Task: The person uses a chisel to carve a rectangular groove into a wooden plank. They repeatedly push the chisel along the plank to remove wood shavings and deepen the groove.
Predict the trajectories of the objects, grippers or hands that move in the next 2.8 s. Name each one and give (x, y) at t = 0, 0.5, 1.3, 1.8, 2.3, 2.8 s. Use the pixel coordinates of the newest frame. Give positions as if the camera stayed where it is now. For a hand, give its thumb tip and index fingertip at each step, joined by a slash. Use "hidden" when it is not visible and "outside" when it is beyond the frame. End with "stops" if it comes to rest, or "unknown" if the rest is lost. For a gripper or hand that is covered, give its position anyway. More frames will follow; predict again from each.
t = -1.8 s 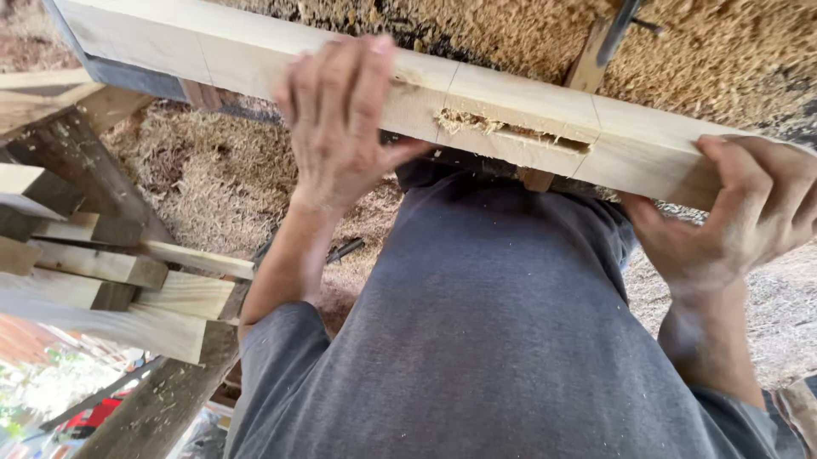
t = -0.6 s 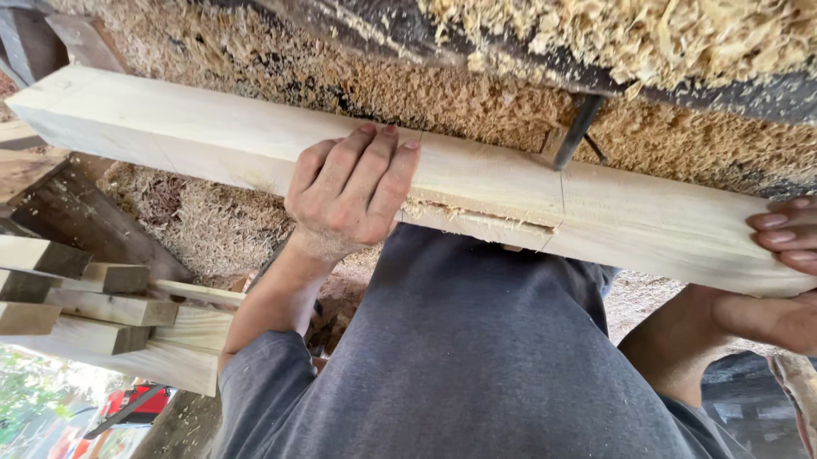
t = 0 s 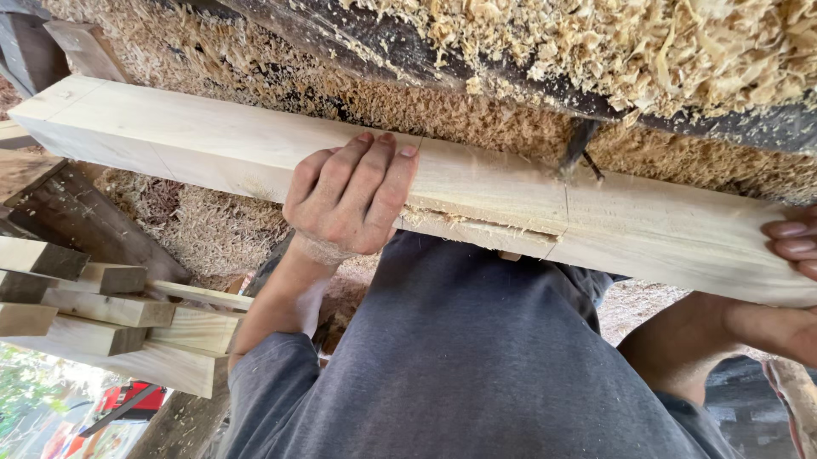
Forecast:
long pale wooden plank with groove: (424, 186) (426, 162) (418, 196) (420, 193) (418, 185) (433, 201)
left hand: (399, 158)/(405, 137) (410, 144)/(402, 122) (380, 159)/(377, 144) (378, 155)/(380, 141) (387, 153)/(382, 132) (394, 163)/(394, 152)

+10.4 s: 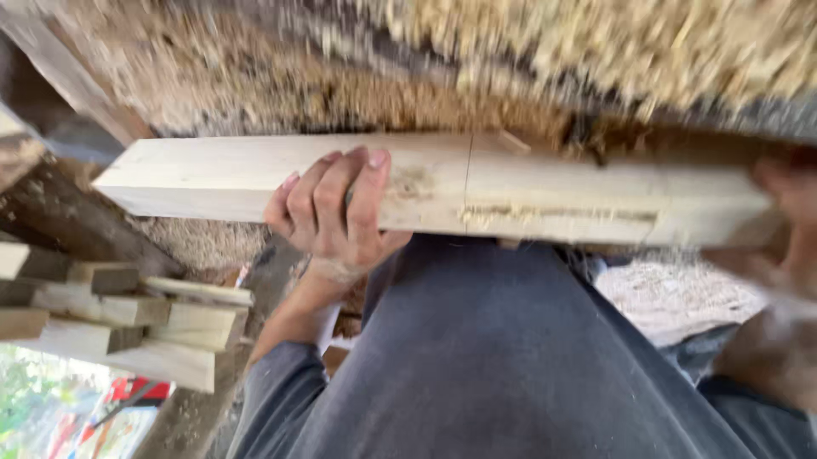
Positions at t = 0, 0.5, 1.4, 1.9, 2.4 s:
long pale wooden plank with groove: (465, 191) (475, 198) (480, 191) (480, 187) (491, 171)
left hand: (419, 215)/(377, 151) (404, 201)/(388, 158) (414, 215)/(393, 133) (425, 209)/(389, 160) (404, 190)/(394, 150)
right hand: (687, 237)/(765, 155) (684, 225)/(739, 210) (653, 240)/(745, 216) (688, 237)/(770, 184) (682, 240)/(747, 193)

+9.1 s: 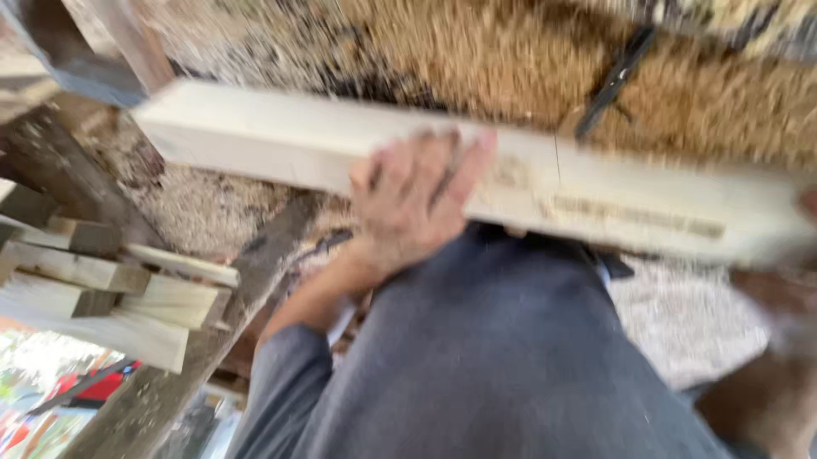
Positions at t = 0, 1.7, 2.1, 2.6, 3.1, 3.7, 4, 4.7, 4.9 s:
long pale wooden plank with groove: (554, 185) (577, 158) (552, 177) (554, 153) (552, 170) (559, 168) (566, 171) (512, 145) (509, 144)
left hand: (473, 168)/(472, 129) (473, 147)/(439, 100) (443, 158)/(434, 118) (430, 112)/(439, 83) (440, 80)/(461, 64) (447, 85)/(466, 67) (436, 86)/(472, 69) (406, 112)/(405, 72) (400, 108)/(402, 70)

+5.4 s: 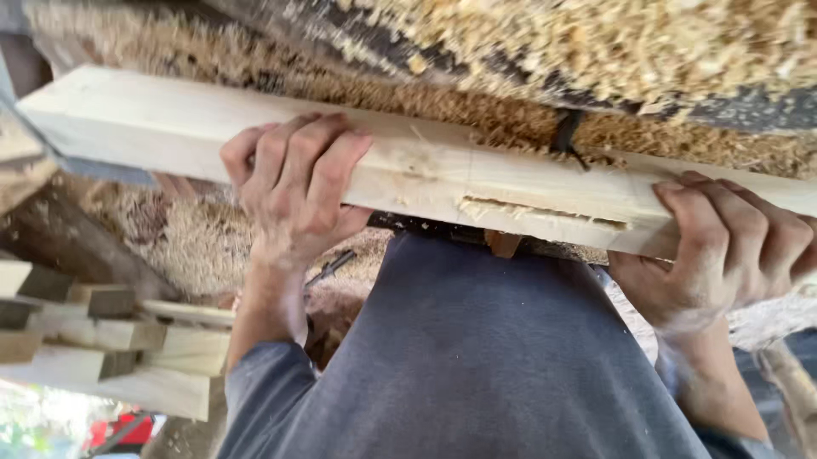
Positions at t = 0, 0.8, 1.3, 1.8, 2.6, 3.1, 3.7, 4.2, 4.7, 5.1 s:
long pale wooden plank with groove: (467, 181) (434, 189) (419, 178) (489, 187) (431, 175) (429, 191) (416, 173) (418, 178) (429, 171) (461, 176)
left hand: (384, 166)/(358, 136) (357, 162)/(326, 139) (339, 169)/(314, 137) (393, 166)/(382, 137) (347, 171)/(318, 142) (347, 179)/(321, 147) (339, 155)/(311, 133) (342, 187)/(312, 139) (354, 200)/(325, 133) (360, 167)/(348, 129)
right hand: (606, 220)/(677, 198) (604, 215)/(636, 190) (602, 205)/(620, 185) (656, 228)/(688, 207) (596, 202)/(632, 185) (591, 207)/(624, 193) (585, 196)/(623, 180) (602, 207)/(624, 184) (603, 191)/(638, 170) (614, 198)/(648, 172)

